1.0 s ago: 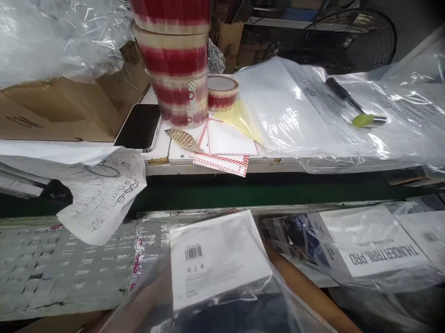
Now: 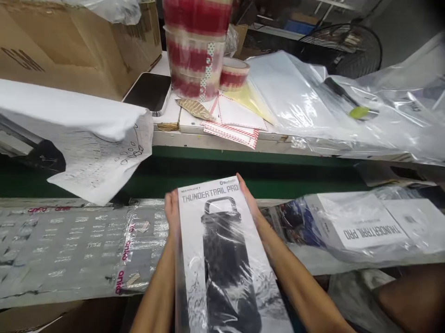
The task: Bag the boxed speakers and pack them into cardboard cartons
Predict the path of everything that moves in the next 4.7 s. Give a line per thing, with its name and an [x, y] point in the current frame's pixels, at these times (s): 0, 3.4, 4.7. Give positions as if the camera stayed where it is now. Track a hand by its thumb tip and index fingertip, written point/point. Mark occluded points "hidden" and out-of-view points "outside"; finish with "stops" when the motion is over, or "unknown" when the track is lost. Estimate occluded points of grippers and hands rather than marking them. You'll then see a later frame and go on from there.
right hand: [242, 181]/[228, 180] [151, 303]/[148, 296] [353, 283]/[403, 261]

